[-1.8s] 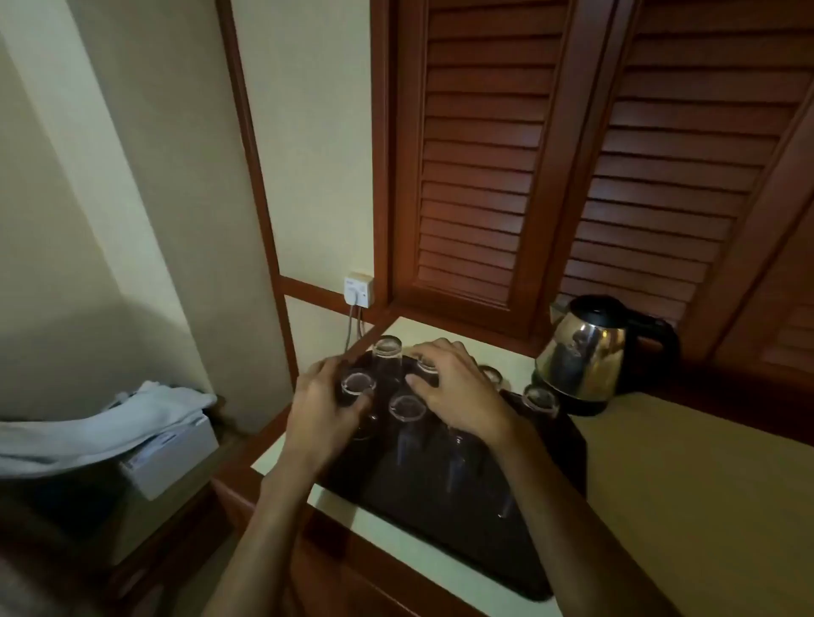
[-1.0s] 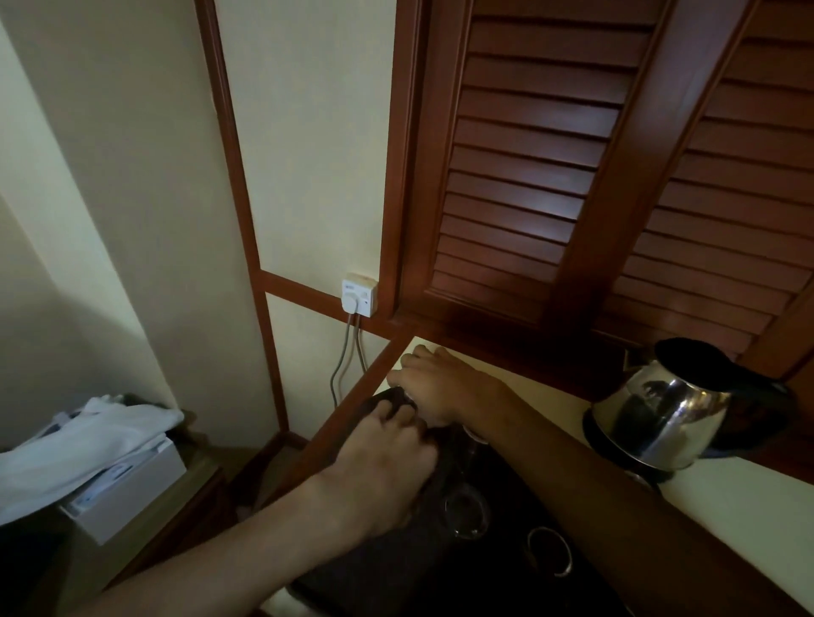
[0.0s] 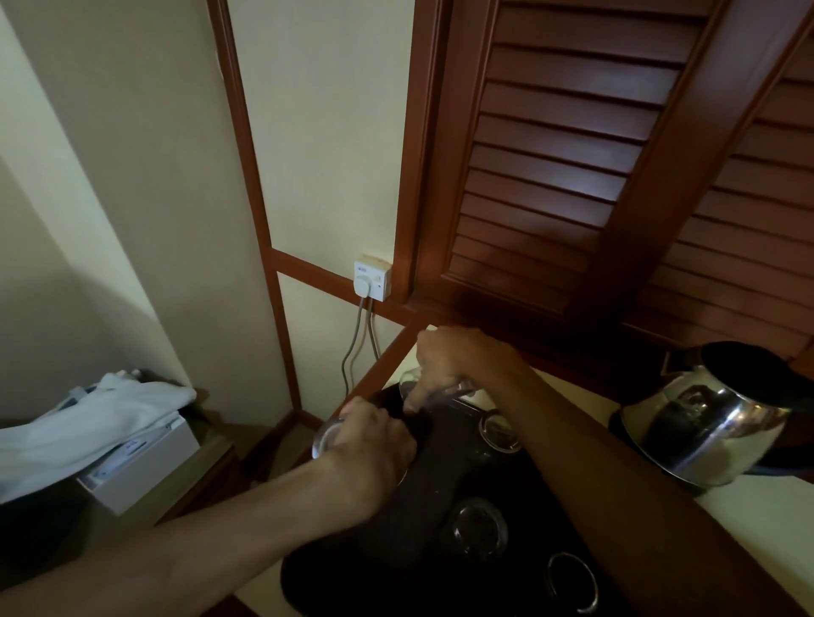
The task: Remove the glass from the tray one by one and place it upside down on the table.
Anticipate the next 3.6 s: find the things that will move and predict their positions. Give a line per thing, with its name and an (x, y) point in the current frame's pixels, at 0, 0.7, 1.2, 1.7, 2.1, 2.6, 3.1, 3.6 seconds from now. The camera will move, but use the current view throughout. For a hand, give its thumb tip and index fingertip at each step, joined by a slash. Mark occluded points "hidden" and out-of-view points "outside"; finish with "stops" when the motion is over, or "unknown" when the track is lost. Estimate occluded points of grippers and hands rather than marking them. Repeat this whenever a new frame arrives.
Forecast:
clear drinking glass: (354, 452) (530, 472) outside outside outside outside outside outside
clear drinking glass: (432, 385) (680, 398) outside outside (802, 584) (778, 583) outside (812, 597)
left hand: (376, 466)/(383, 436) (584, 455)/(588, 430) outside outside outside outside outside outside
right hand: (406, 409)/(434, 379) (686, 382)/(659, 360) outside outside outside outside outside outside

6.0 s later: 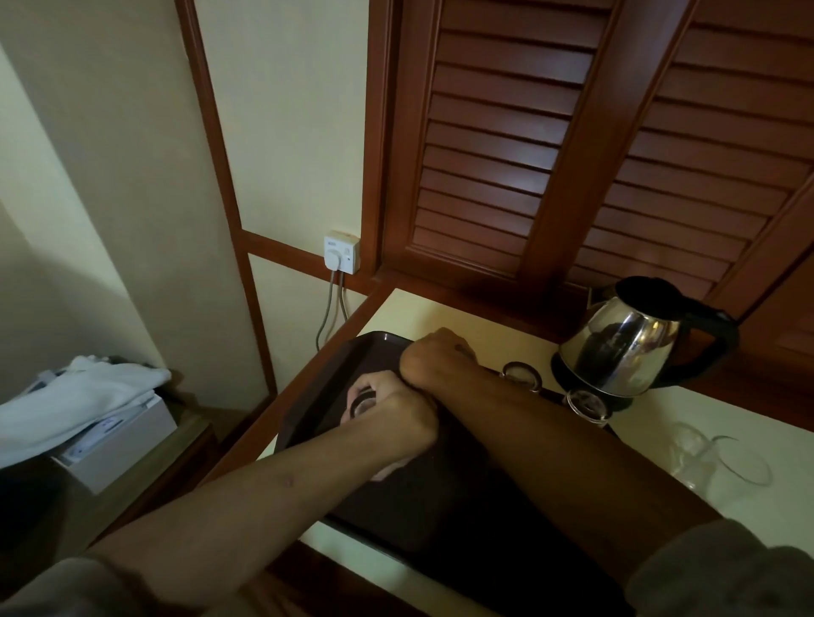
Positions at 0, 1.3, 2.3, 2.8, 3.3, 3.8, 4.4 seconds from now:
clear drinking glass: (369, 417) outside outside outside outside outside outside
left hand: (378, 472)/(372, 449) outside outside outside outside outside outside
right hand: (433, 386)/(443, 372) outside outside outside (803, 515)/outside outside outside

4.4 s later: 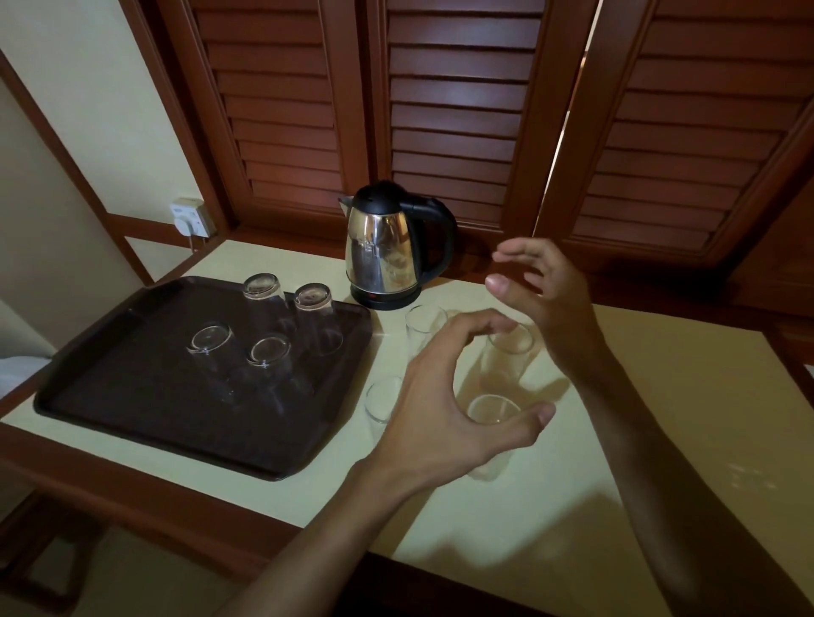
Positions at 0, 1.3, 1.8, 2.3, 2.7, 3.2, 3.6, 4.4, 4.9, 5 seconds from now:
clear drinking glass: (221, 363) (184, 355) (183, 360) (181, 365) (141, 290) (159, 263) (218, 261) (617, 373) (600, 434) (599, 442)
clear drinking glass: (268, 307) (253, 299) (257, 310) (260, 321) (246, 255) (254, 245) (321, 253) (649, 329) (623, 362) (619, 364)
left hand: (538, 401)/(509, 325) (196, 350)/(204, 344) unknown
right hand: (490, 275)/(498, 247) (238, 312)/(231, 291) unknown

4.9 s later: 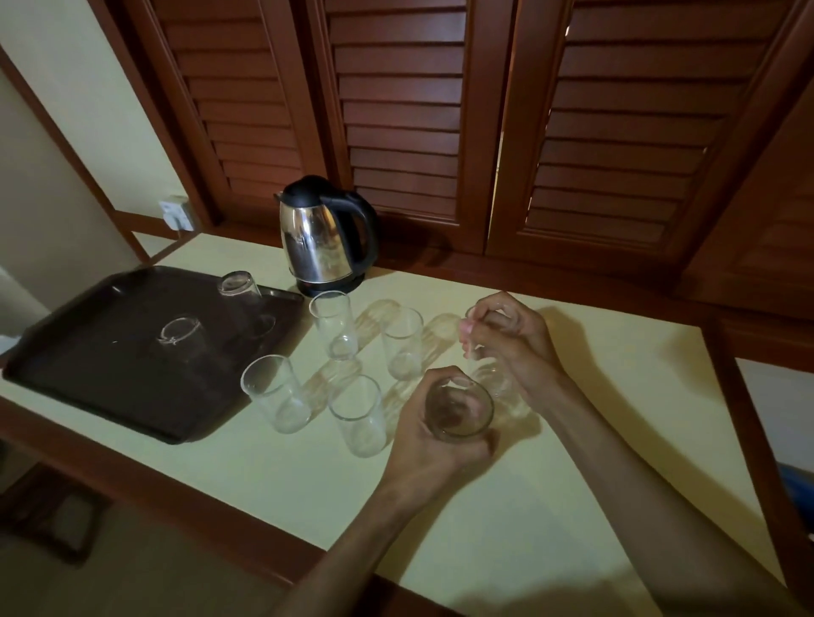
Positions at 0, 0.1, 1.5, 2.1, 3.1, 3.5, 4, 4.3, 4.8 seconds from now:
clear drinking glass: (195, 354) (195, 354) (195, 354) (195, 354) (184, 345) (143, 340) (147, 326) (157, 326) (96, 285)
clear drinking glass: (246, 304) (246, 304) (246, 304) (246, 304) (239, 302) (234, 300) (253, 293) (241, 301) (219, 272)
left hand: (491, 441)/(471, 389) (493, 445)/(469, 398) (504, 458)/(467, 392) (387, 363)/(360, 285) (187, 323)/(197, 321) (138, 342)/(139, 326) (133, 349)/(129, 349) (136, 349)/(143, 321) (102, 287)/(110, 274)
right hand: (461, 328)/(474, 325) (456, 338)/(471, 331) (469, 335)/(482, 306) (366, 269)/(387, 235) (221, 299)/(214, 279) (220, 297)/(215, 280) (227, 311)/(237, 299) (220, 308)/(227, 292) (178, 267)/(188, 251)

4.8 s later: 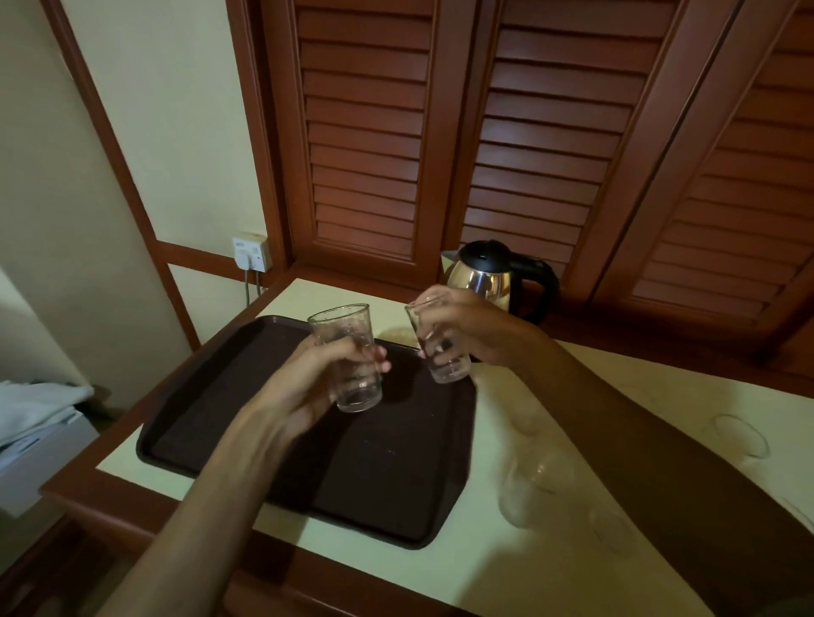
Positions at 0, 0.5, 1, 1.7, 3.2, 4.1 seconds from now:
clear drinking glass: (348, 357) (499, 370) outside outside outside outside
clear drinking glass: (440, 341) (570, 350) outside outside (776, 468) (786, 475)
left hand: (370, 363)/(379, 348) (552, 355)/(542, 336) outside outside outside outside
right hand: (416, 337)/(411, 317) (561, 302)/(539, 306) outside outside outside/(807, 463) outside

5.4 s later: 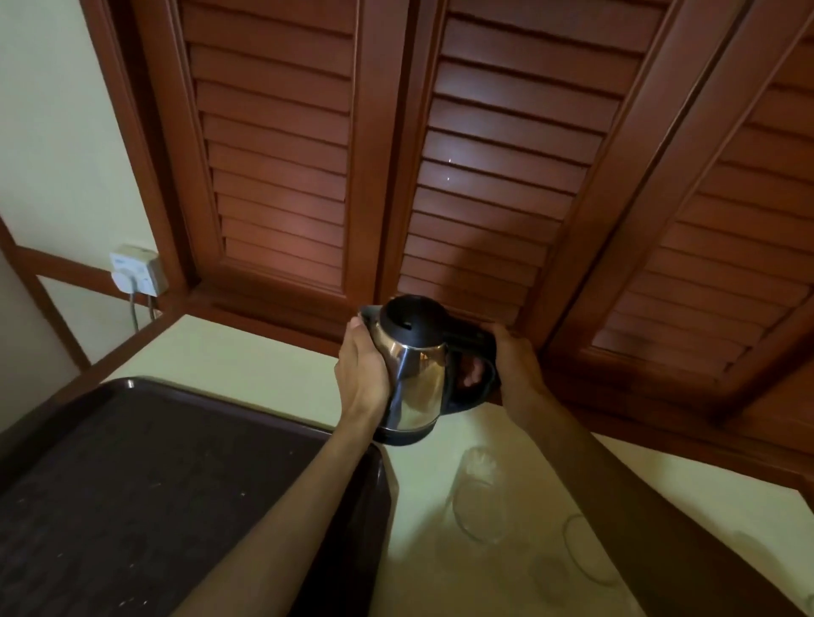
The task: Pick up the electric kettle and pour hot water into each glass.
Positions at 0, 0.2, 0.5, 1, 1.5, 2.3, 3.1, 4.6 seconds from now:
steel electric kettle with black handle: (412, 364) (411, 365) (410, 365) (443, 314) (551, 469) outside outside outside
left hand: (352, 320)/(371, 316) (352, 330)/(382, 335) (360, 323)/(389, 330) (363, 326)/(422, 339) (437, 479)/(504, 479) outside outside outside
right hand: (486, 325)/(469, 356) (490, 339)/(481, 359) (491, 338)/(480, 348) (591, 287)/(576, 294) outside/(786, 555) unknown

